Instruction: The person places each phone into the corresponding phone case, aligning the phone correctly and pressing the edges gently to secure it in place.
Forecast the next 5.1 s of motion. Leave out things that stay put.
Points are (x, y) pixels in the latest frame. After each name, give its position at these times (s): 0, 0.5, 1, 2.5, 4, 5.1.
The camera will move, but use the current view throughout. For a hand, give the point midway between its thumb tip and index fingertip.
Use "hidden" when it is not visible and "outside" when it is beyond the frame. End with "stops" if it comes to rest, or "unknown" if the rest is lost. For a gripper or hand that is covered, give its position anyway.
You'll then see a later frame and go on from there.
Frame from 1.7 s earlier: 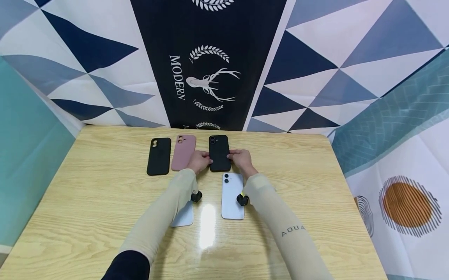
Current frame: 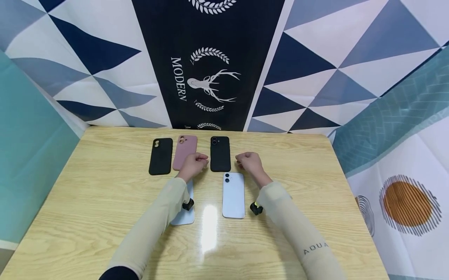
left hand: (215, 159) (198, 158) (170, 155) (163, 159) stops
right hand: (244, 158) (246, 164) (254, 170) (254, 183) (241, 186) (252, 179)

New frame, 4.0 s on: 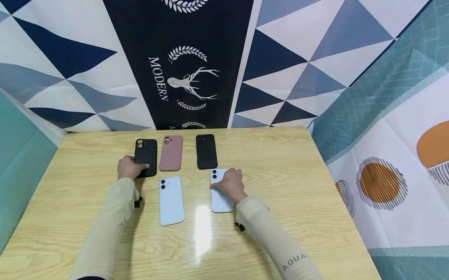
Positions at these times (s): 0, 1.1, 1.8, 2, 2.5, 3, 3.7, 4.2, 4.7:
black phone case: (145, 158) (145, 158) (144, 159) (144, 160) (146, 158) (165, 155) (181, 159) (192, 164) (203, 167)
pale blue phone: (222, 191) (224, 191) (221, 189) (221, 189) (223, 185) (223, 182) (224, 179) stops
left hand: (147, 161) (145, 160) (143, 162) (143, 163) (144, 162) (163, 158) (178, 162) (189, 167) (200, 170)
right hand: (228, 181) (239, 173) (235, 176) (236, 174) (239, 170) (238, 167) (240, 165) (240, 163) (240, 161)

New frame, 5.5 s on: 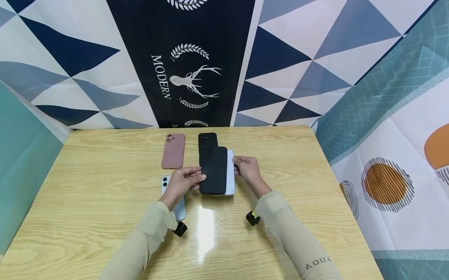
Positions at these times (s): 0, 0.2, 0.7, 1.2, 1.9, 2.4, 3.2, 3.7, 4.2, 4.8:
black phone case: (213, 170) (214, 170) (214, 171) (215, 170) (214, 171) (215, 172) (213, 168) (214, 174) (213, 175) (204, 165)
left hand: (211, 172) (212, 173) (211, 173) (212, 174) (212, 175) (216, 182) (218, 179) (209, 173) (212, 181) (206, 171)
right hand: (240, 158) (239, 158) (235, 157) (235, 157) (230, 157) (230, 157) (224, 165) (223, 169) (222, 170) (226, 171)

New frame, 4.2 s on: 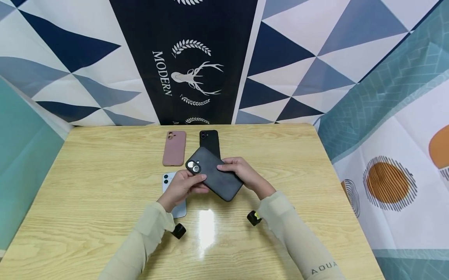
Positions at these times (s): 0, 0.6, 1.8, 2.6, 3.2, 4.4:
black phone case: (214, 173) (206, 163) (199, 156) (202, 162) (203, 162) (204, 158)
left hand: (213, 179) (207, 169) (202, 161) (202, 166) (204, 167) (206, 165)
right hand: (223, 168) (228, 170) (227, 172) (226, 159) (228, 159) (229, 156)

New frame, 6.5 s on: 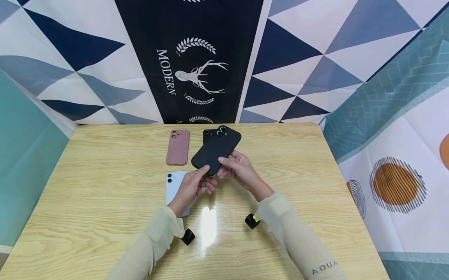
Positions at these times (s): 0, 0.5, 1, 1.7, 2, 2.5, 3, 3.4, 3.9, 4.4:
black phone case: (216, 150) (222, 146) (226, 150) (227, 148) (227, 148) (227, 148) (226, 149) (225, 149) (224, 150) (221, 147)
left hand: (218, 171) (219, 167) (214, 167) (215, 165) (216, 167) (217, 168) (217, 169) (216, 167) (211, 168) (204, 166)
right hand: (228, 157) (228, 154) (223, 168) (223, 166) (224, 168) (224, 169) (226, 169) (225, 169) (229, 162) (232, 160)

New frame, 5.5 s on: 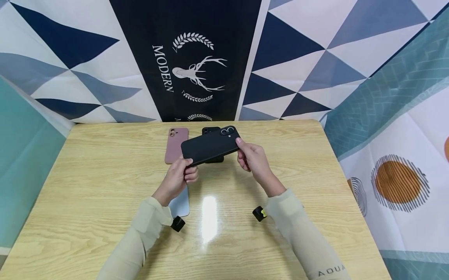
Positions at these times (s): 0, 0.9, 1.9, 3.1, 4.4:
black phone case: (212, 145) (214, 144) (224, 144) (222, 149) (218, 148)
left hand: (196, 163) (197, 162) (209, 158) (209, 158) (214, 157)
right hand: (247, 148) (243, 148) (227, 158) (228, 169) (237, 150)

